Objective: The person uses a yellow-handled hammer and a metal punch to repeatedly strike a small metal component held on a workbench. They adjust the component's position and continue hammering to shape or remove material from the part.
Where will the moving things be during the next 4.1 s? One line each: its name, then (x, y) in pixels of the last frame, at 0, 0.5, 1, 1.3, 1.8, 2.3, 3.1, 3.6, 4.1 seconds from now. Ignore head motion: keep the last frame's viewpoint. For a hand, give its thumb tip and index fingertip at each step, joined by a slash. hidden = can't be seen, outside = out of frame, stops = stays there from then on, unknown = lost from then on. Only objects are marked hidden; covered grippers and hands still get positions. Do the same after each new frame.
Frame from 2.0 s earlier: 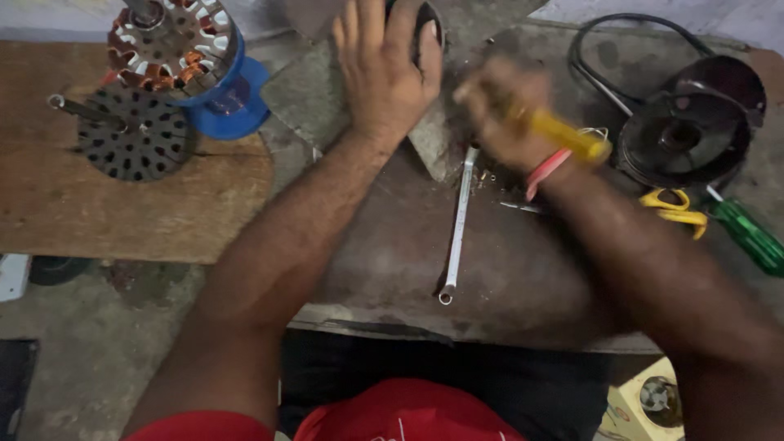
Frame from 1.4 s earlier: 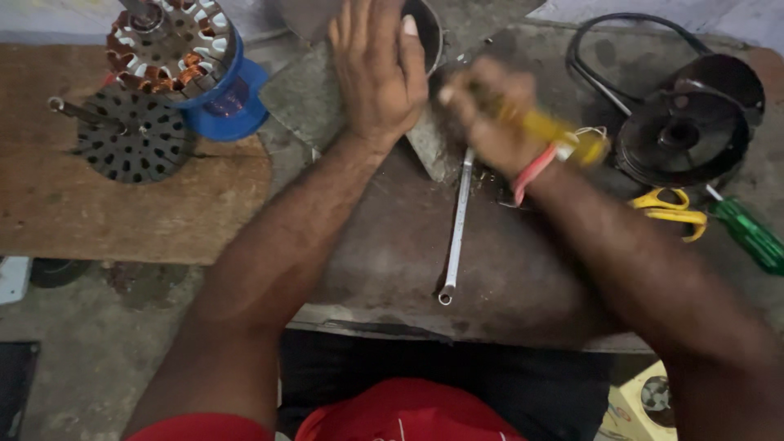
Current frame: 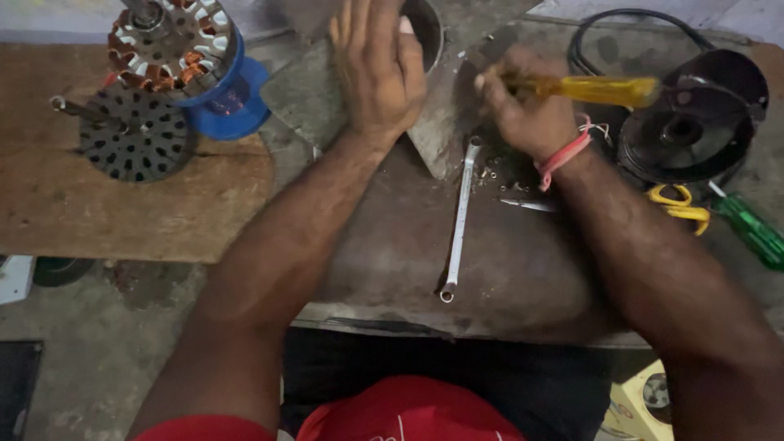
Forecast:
yellow-handled screwdriver: (549, 86) (549, 93) (525, 84) (519, 81) (576, 63) (628, 60) (624, 63) (545, 103) (528, 55)
silver ring wrench: (461, 219) (461, 219) (461, 219) (461, 219) (461, 219) (461, 219) (511, 174) (506, 180) (506, 180)
left hand: (405, 28)/outside (410, 33)/outside (408, 32)/outside (409, 28)/outside (410, 27)/outside (470, 262)/(446, 213) (515, 178)/(520, 161) (448, 47)/outside (442, 45)/outside
right hand: (481, 73)/(488, 82) (475, 105)/(472, 114) (451, 132)/(460, 136) (456, 135)/(458, 139) (493, 101)/(494, 106) (530, 62)/(539, 70) (530, 70)/(535, 71) (484, 131)/(478, 120) (467, 102)/(476, 101)

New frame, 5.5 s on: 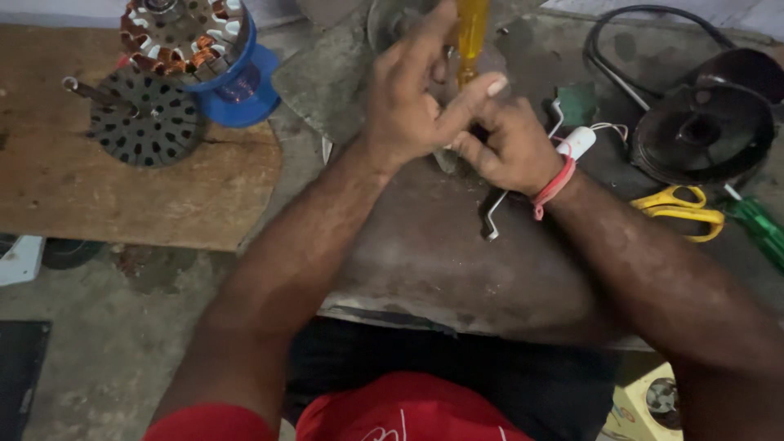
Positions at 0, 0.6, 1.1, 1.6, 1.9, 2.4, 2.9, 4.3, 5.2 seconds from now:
yellow-handled screwdriver: (467, 71) (403, 28) (454, 59) (417, 28) (433, 41) (432, 41) (461, 62) (468, 64) (471, 67)
left hand: (491, 83)/(450, 3) outside/(411, 12) (484, 35)/(463, 9) outside/(441, 6) (465, 16)/(453, 1) (466, 7)/outside (496, 42)/(473, 2) (499, 43)/(484, 11) (501, 49)/(483, 12)
right hand: (451, 141)/(454, 122) (461, 174)/(468, 118) (463, 172)/(473, 119) (461, 173)/(468, 118) (462, 171)/(467, 120) (462, 168)/(466, 116) (463, 168)/(458, 107) (468, 167)/(465, 113) (470, 168)/(465, 114)

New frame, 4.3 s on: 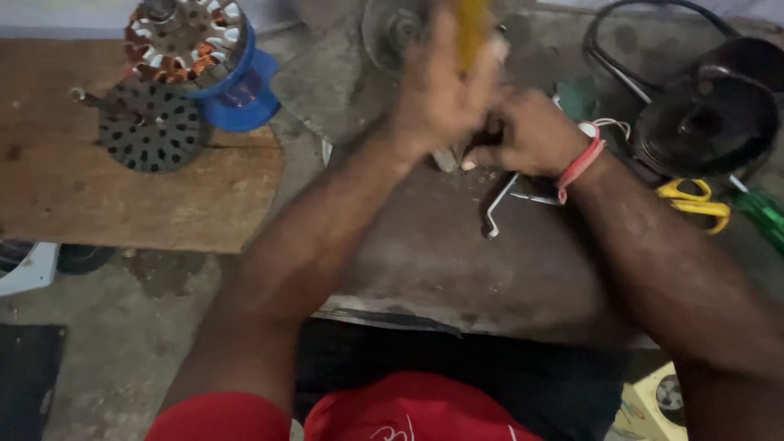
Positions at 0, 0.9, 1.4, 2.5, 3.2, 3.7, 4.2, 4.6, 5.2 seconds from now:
yellow-handled screwdriver: (467, 66) (471, 69) (469, 70) (475, 71) (452, 54) (486, 66) (435, 35) (424, 39) (495, 74)
left hand: (497, 44)/(482, 13) (500, 51)/(480, 15) (497, 55)/(474, 8) (501, 52)/(468, 12) (483, 26)/outside (514, 59)/(481, 7) (465, 16)/outside (451, 12)/outside (520, 70)/(490, 13)

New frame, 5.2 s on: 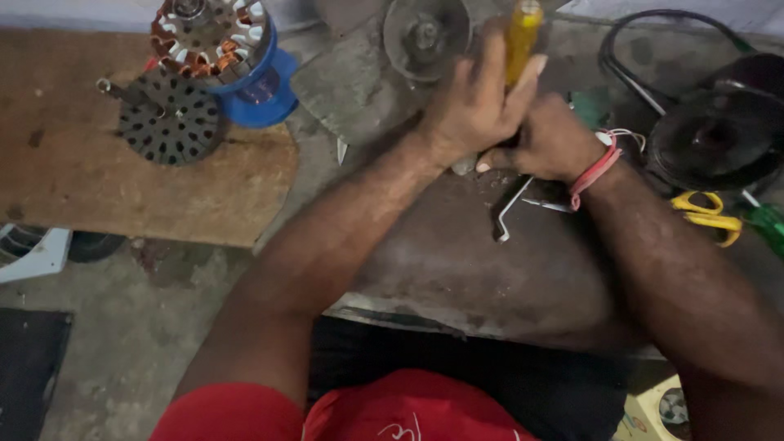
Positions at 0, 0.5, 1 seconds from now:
yellow-handled screwdriver: (513, 76) (483, 52) (463, 47)
left hand: (539, 72)/(511, 15) (505, 43)/(505, 13) (481, 28)/(487, 0)

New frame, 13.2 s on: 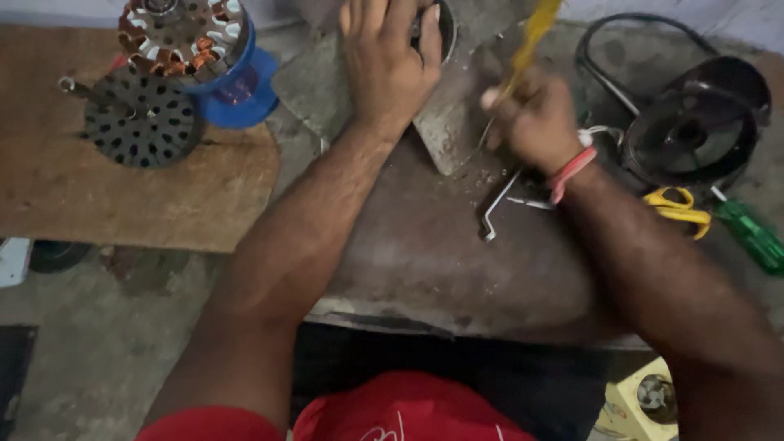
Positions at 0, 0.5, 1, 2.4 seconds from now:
yellow-handled screwdriver: (522, 61) (512, 67) (515, 66) (630, 22)
left hand: (434, 14)/outside (436, 13)/outside (434, 9)/outside (421, 34)/outside
right hand: (493, 87)/(499, 94) (487, 96)/(494, 101) (486, 95)/(494, 99) (589, 31)/(598, 33)

